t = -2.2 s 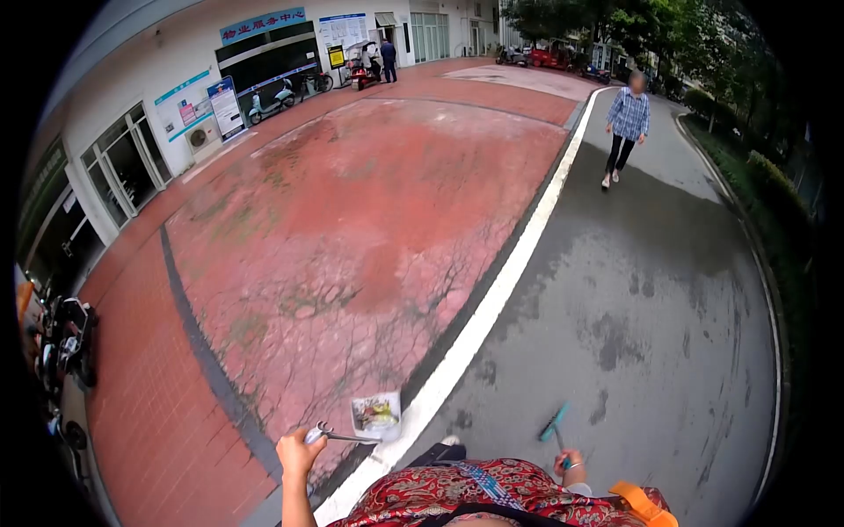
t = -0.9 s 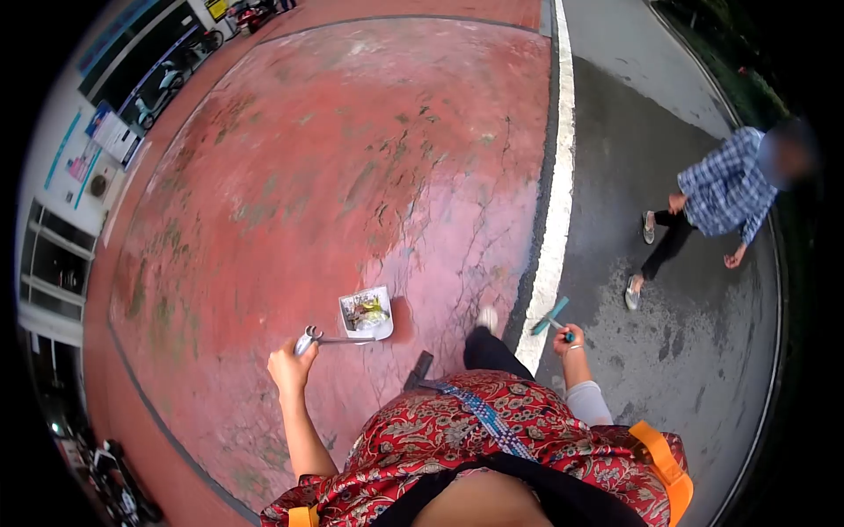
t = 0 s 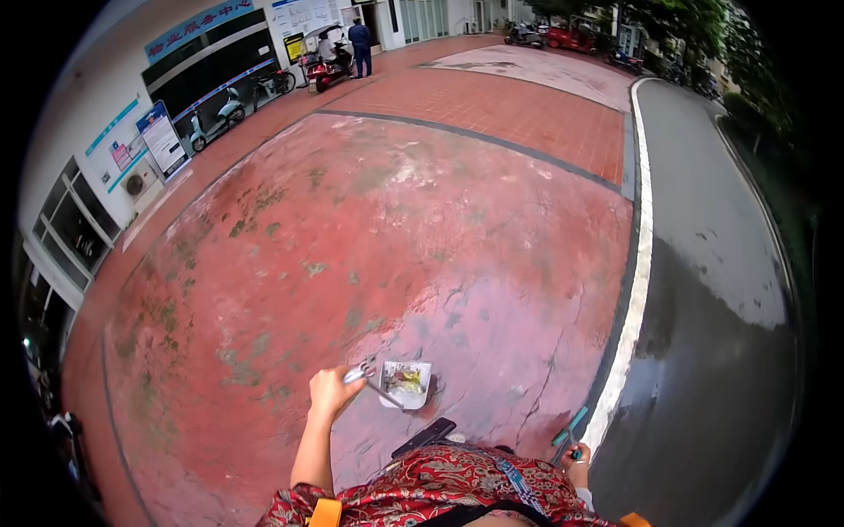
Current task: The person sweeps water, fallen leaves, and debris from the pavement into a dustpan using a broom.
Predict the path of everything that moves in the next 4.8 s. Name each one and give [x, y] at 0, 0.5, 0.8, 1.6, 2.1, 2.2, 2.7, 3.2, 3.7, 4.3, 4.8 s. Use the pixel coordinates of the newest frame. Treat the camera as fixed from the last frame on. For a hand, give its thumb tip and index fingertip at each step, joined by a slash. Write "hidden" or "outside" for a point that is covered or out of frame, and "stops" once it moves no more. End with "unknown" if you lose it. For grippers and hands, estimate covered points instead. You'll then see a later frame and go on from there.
white long-handled dustpan: [404, 386] [494, 199] [503, 150] [541, 92] [562, 83] [567, 81] [587, 75] [605, 73] [625, 70] [636, 69] [649, 71]
teal broom with metal handle: [570, 427] [608, 307] [596, 238] [610, 165] [610, 140] [614, 138] [629, 123] [640, 112] [652, 107] [662, 100] [668, 99]
left hand: [363, 381]/[348, 377] [453, 194]/[440, 195] [481, 144]/[471, 144] [528, 86]/[522, 86] [555, 78]/[551, 79] [561, 76]/[556, 77] [580, 70]/[576, 70] [599, 67]/[596, 67] [616, 63]/[613, 62] [633, 66]/[630, 66] [642, 66]/[640, 65]
right hand: [581, 442]/[579, 445] [609, 303]/[608, 303] [607, 234]/[605, 233] [613, 163]/[611, 162] [620, 141]/[619, 140] [622, 139]/[621, 138] [629, 123]/[629, 123] [642, 113]/[642, 113] [654, 107]/[653, 106] [663, 100]/[663, 100] [671, 99]/[670, 98]

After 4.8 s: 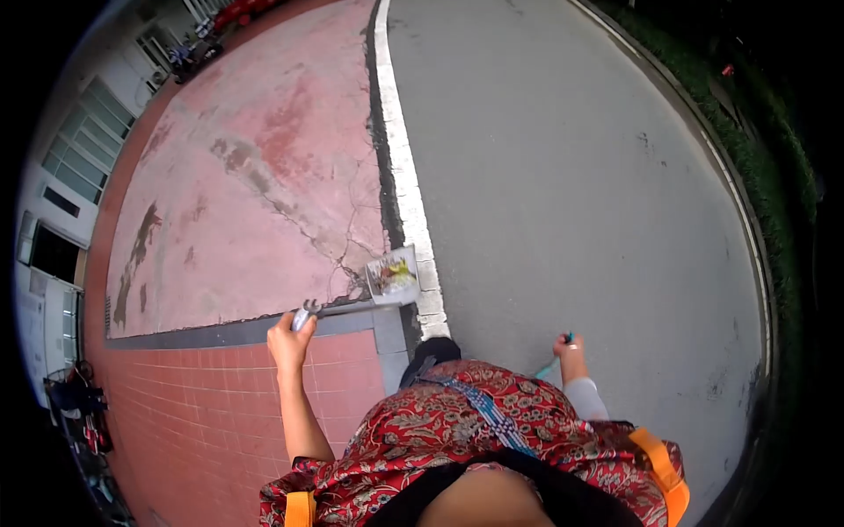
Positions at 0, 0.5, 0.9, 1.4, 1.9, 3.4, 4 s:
white long-handled dustpan: [393, 281] [439, 84] [456, 32] [473, 13] outside outside outside
teal broom with metal handle: [554, 361] [560, 177] [551, 112] [535, 36] outside outside outside
left hand: [315, 321]/[299, 327] [402, 87]/[389, 90] [421, 30]/[413, 32] [438, 1]/[431, 3] outside outside outside
right hand: [573, 334]/[569, 334] [569, 172]/[569, 175] [557, 101]/[556, 101] [528, 36]/[529, 38] outside/[511, 0] outside outside

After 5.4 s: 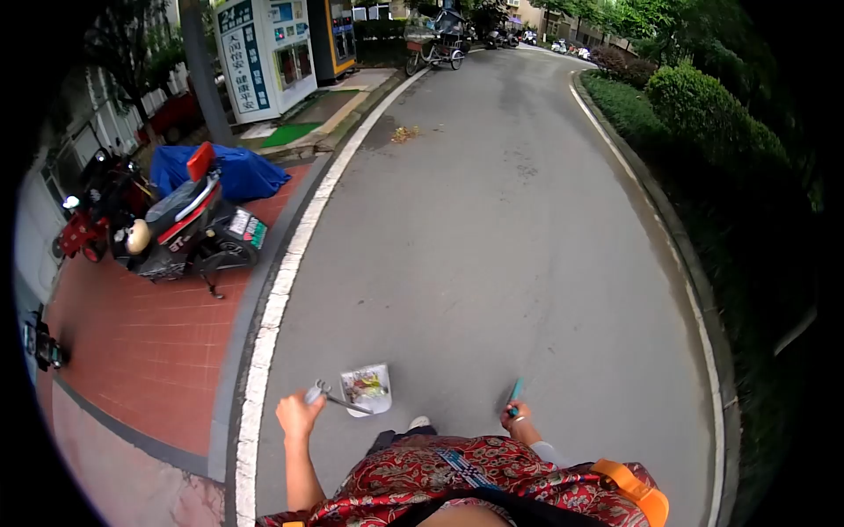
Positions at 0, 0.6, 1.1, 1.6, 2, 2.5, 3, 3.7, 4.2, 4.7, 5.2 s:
white long-handled dustpan: [365, 393] [403, 192] [393, 134] [407, 98] [408, 91] [401, 87] [402, 96] [397, 93] [392, 95] [390, 86] [391, 81]
teal broom with metal handle: [514, 397] [501, 266] [481, 177] [479, 139] [457, 114] [426, 86] [435, 102] [414, 92] [394, 96] [402, 92] [399, 109]
left hand: [322, 400]/[306, 400] [364, 197]/[351, 201] [372, 134]/[364, 136] [387, 97]/[381, 98] [390, 89]/[386, 88] [386, 83]/[383, 82] stops
right hand: [514, 400]/[515, 401] [506, 248]/[505, 249] [479, 177]/[479, 178] [479, 136]/[479, 137] [453, 114]/[454, 114] [430, 92]/[431, 93] [436, 112]/[438, 113] [432, 91]/[432, 94] [414, 104]/[411, 103] [430, 92]/[427, 92] [428, 108]/[424, 111]

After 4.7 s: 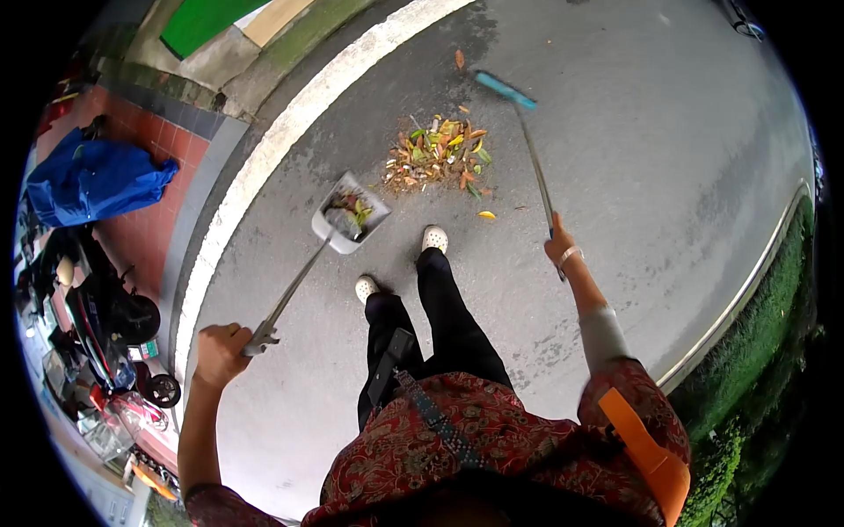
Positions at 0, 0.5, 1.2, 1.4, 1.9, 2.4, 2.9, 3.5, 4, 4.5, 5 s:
white long-handled dustpan: [350, 216] [335, 250] [314, 277] [308, 284] [303, 281] [278, 317] [285, 310] [295, 313] [314, 302] [339, 265] [344, 249]
teal broom with metal handle: [506, 91] [423, 169] [372, 209] [346, 241] [298, 158] [284, 207] [313, 223] [362, 205] [473, 118] [455, 84] [431, 93]
pile of fallen leaves: [437, 155] [413, 168] [361, 203] [349, 216] [345, 227] [345, 227] [345, 247] [358, 233] stops
left hand: [252, 340]/[242, 343] [260, 327]/[262, 322] [244, 345]/[245, 339] [242, 341]/[242, 335] [276, 387]/[264, 381] [301, 399]/[290, 394] [288, 409]/[278, 414] [281, 400]/[270, 403] stops
right hand: [549, 242]/[553, 214] [442, 315]/[446, 289] [418, 339]/[425, 304] [424, 360]/[424, 324] [412, 233]/[400, 203] [440, 236]/[413, 210] [451, 231]/[425, 215] [466, 303]/[454, 271] [504, 240]/[502, 229] [528, 217]/[530, 193] [569, 204]/[560, 172]

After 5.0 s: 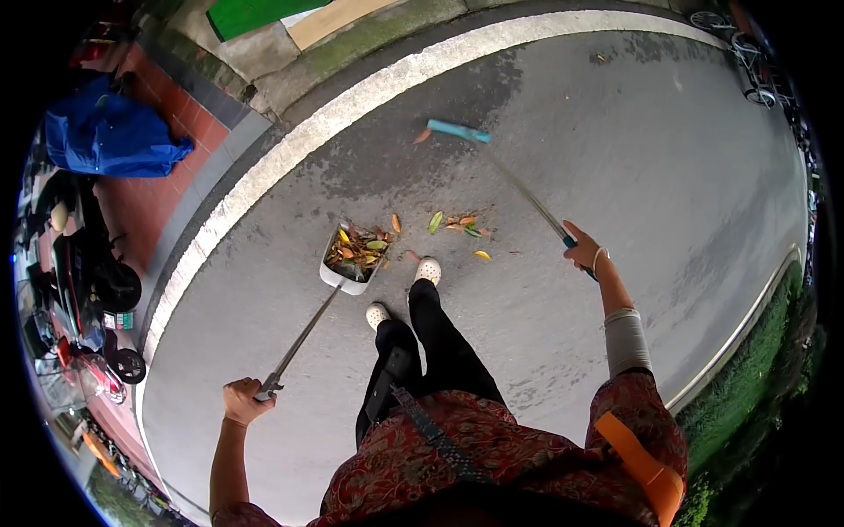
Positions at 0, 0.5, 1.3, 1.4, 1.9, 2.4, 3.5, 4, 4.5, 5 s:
white long-handled dustpan: [353, 260] [350, 263] [314, 325] [310, 334] [323, 352] [348, 310] [362, 263] [360, 262] [359, 262] [356, 279]
teal broom with metal handle: [459, 130] [403, 179] [389, 230] [446, 226] [423, 282] [442, 256] [508, 260] [498, 252] [423, 250] [420, 247]
left hand: [270, 394]/[257, 395] [268, 392]/[256, 393] [263, 402]/[252, 398] [259, 407]/[248, 403] [252, 400]/[239, 391] [224, 374]/[198, 374] [197, 372]/[179, 369] [194, 370]/[178, 366] [195, 371]/[180, 366] [207, 363]/[185, 362]
right hand: [567, 250]/[562, 221] [487, 289]/[480, 259] [482, 357]/[484, 324] [496, 353]/[500, 328] [451, 389]/[465, 363] [471, 364]/[476, 345] [630, 340]/[625, 327] [630, 335]/[625, 322] [559, 294]/[550, 284] [561, 286]/[549, 273]

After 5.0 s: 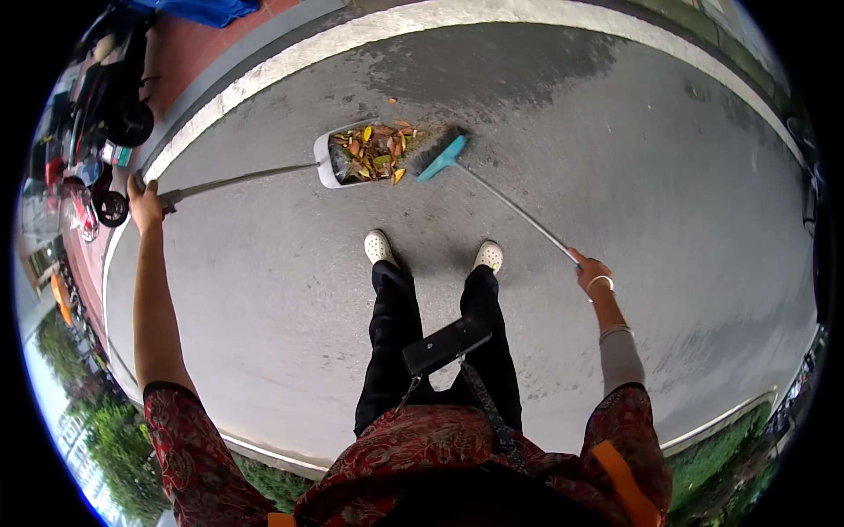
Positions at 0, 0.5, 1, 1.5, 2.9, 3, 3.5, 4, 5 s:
white long-handled dustpan: [353, 155] [292, 181] [218, 221] [197, 233] [187, 216] [193, 210] [207, 195] [202, 191] [232, 217]
teal broom with metal handle: [440, 157] [437, 125] [311, 158] [293, 188] [203, 197] [195, 190] [230, 174] [224, 165] [343, 81]
pile of fallen leaves: [374, 150] [371, 150] [329, 166] [332, 166] [289, 166] [292, 166] [304, 156] [307, 149] [309, 201]
left hand: [150, 179]/[132, 171] [158, 173]/[133, 171] [156, 187]/[131, 184] [151, 196]/[129, 181] [189, 316]/[194, 300] [194, 317]/[199, 300] [188, 309]/[194, 298] [175, 301]/[178, 288] [168, 301]/[172, 288]
right hand: [580, 271]/[573, 250] [533, 274]/[539, 262] [402, 323]/[412, 289] [332, 303]/[347, 290] [259, 296]/[266, 288] [250, 294]/[256, 293] [265, 284]/[274, 279] [265, 279]/[278, 266] [408, 233]/[418, 209]

